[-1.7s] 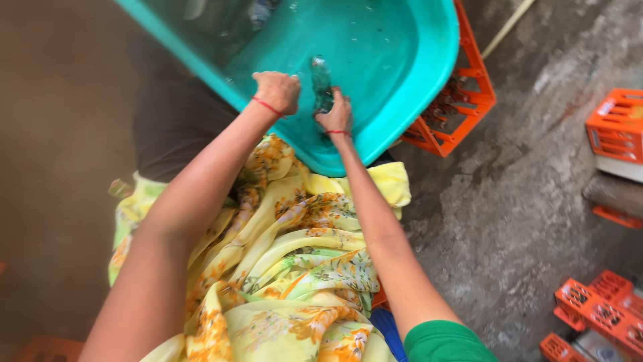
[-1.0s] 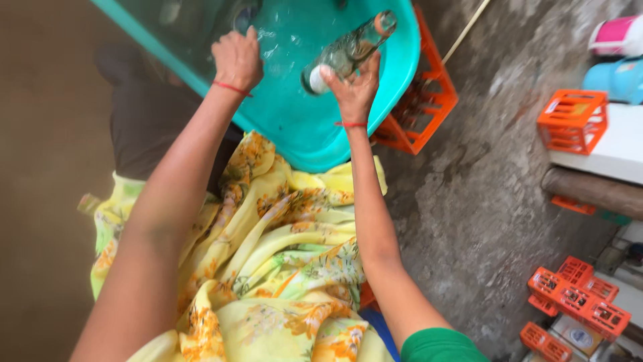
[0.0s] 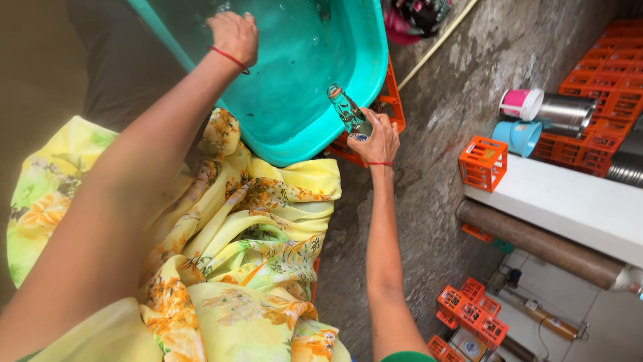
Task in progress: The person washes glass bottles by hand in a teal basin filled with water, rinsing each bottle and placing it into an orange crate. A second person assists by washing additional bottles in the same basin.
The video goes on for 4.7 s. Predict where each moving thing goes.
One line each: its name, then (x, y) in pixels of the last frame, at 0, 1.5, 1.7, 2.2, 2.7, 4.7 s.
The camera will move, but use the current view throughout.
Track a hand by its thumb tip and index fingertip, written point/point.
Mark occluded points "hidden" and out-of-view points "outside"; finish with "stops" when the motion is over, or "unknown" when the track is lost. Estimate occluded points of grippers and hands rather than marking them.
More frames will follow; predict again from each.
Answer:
clear glass soda bottle with label: (351, 114) (336, 112) (346, 124) (330, 111) (321, 130) hidden
left hand: (244, 41)/(239, 16) (269, 85)/(270, 50) (279, 93)/(275, 74) (322, 152)/(324, 140) (325, 138)/(325, 141) (329, 170)/(332, 167)
right hand: (352, 138)/(362, 109) (349, 136)/(347, 109) (348, 146)/(360, 119) (312, 126)/(342, 108) (364, 114)/(362, 108) (428, 144)/(434, 140)

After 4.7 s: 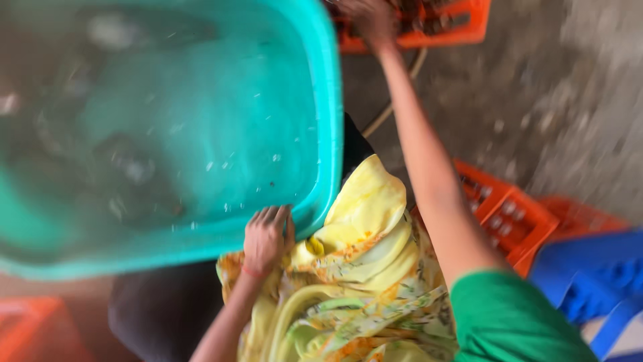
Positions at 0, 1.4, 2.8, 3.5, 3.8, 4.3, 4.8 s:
clear glass soda bottle with label: (139, 181) (179, 161) (212, 176) (228, 187) (255, 199) (253, 178) (238, 176)
left hand: (289, 216)/(291, 208) (209, 170)/(189, 156) (203, 143)/(213, 152) (208, 162)/(178, 147) (222, 161)/(188, 149) (213, 157)/(199, 156) (220, 163)/(203, 159)
right hand: (367, 2)/outside (205, 165)/(166, 167) (240, 186)/(232, 161) (260, 198)/(250, 167) (261, 200)/(253, 184) (281, 186)/(272, 158) (248, 178)/(242, 153)

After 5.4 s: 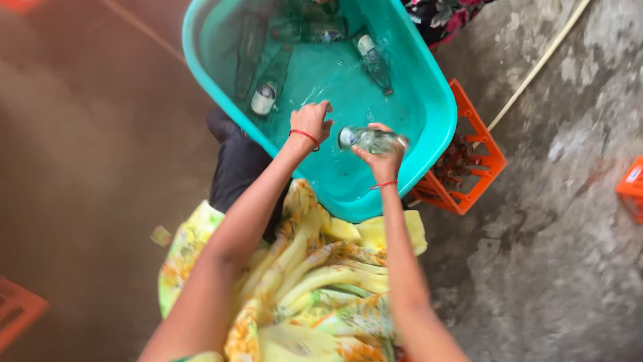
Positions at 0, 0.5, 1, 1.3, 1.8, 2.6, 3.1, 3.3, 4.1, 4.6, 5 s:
clear glass soda bottle with label: (372, 141) (377, 144) (353, 172) (361, 142) (392, 138) (377, 142) (372, 146) (361, 161) (388, 153) (392, 152) (402, 176)
left hand: (332, 129)/(329, 117) (334, 130)/(332, 119) (342, 138)/(341, 124) (334, 126)/(334, 111) (365, 169)/(372, 155) (381, 189)/(388, 181) (361, 198)/(379, 173) (340, 204)/(365, 188) (82, 163)/(83, 150) (164, 298)/(156, 283) (179, 232)/(178, 214)
right hand: (352, 157)/(369, 138) (356, 156)/(375, 140) (343, 176)/(352, 149) (345, 153)/(365, 127) (386, 148)/(411, 111) (377, 142)/(379, 123) (373, 171)/(381, 129) (346, 190)/(353, 148) (389, 178)/(403, 150) (402, 174)/(406, 144) (384, 186)/(403, 164)

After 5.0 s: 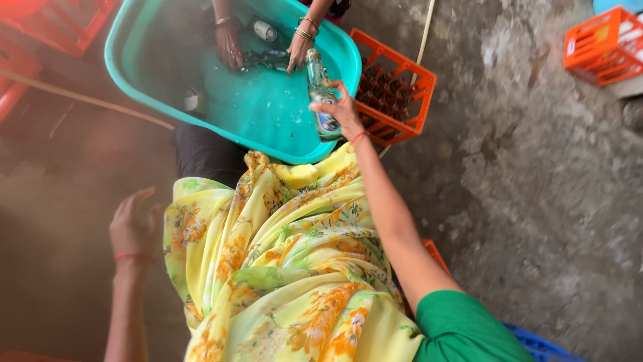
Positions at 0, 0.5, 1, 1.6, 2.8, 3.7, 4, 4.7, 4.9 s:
clear glass soda bottle with label: (323, 96) (289, 121) (294, 125) (300, 133) (308, 119) (327, 99) (320, 88) (329, 81) (331, 80)
left hand: (154, 208)/(147, 193) (129, 236)/(120, 220) (121, 223)/(111, 212) (109, 221)/(99, 209) (126, 213)/(119, 200) (299, 58)/(300, 52) (288, 62)/(278, 55) (274, 56)/(277, 64) (276, 58)/(277, 67)
right hand: (311, 108)/(321, 87) (299, 111)/(281, 109) (304, 112)/(285, 112) (313, 115)/(287, 107) (314, 98)/(292, 103) (363, 91)/(322, 99) (350, 96)/(341, 90) (361, 88)/(365, 73) (362, 88)/(370, 71)

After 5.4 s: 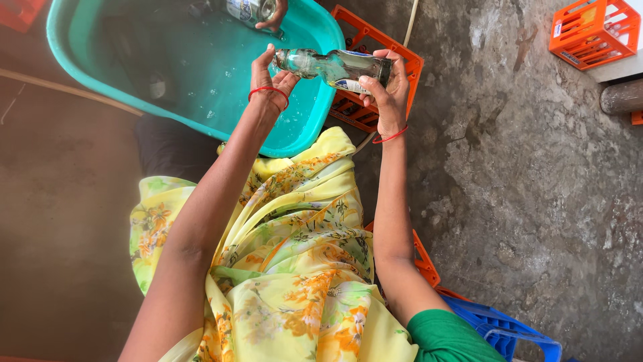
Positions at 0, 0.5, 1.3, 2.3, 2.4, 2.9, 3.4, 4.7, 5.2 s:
clear glass soda bottle with label: (334, 68) (324, 65) (324, 45) (329, 78) (322, 75) (337, 102) (357, 101) hidden hidden
left hand: (271, 46)/(275, 55) (262, 52)/(275, 64) (269, 73)/(270, 65) (266, 86)/(263, 72) (280, 94)/(264, 68) (335, 120)/(331, 79) (316, 86)/(339, 82) (324, 110)/(332, 76) (292, 135)/(286, 85)
right hand: (363, 77)/(375, 55) (341, 72)/(357, 38) (325, 48)/(346, 12) (340, 62)/(353, 53) (346, 71)/(354, 63) (385, 115)/(370, 114) (360, 106)/(392, 85) unknown

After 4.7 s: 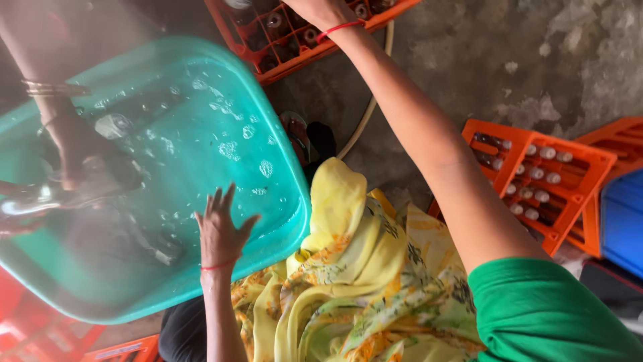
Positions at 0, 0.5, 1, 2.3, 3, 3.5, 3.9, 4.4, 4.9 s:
clear glass soda bottle with label: (151, 239) (151, 239) (151, 239) (238, 224) (210, 236) (228, 217) (211, 225) (240, 203) (207, 219)
left hand: (261, 216)/(229, 178) (278, 216)/(227, 181) (279, 217)/(225, 179) (246, 217)/(234, 226) (229, 253)/(222, 239) (253, 238)/(253, 225) (253, 245)/(241, 232) (272, 236)/(247, 235) (228, 237)/(203, 229)

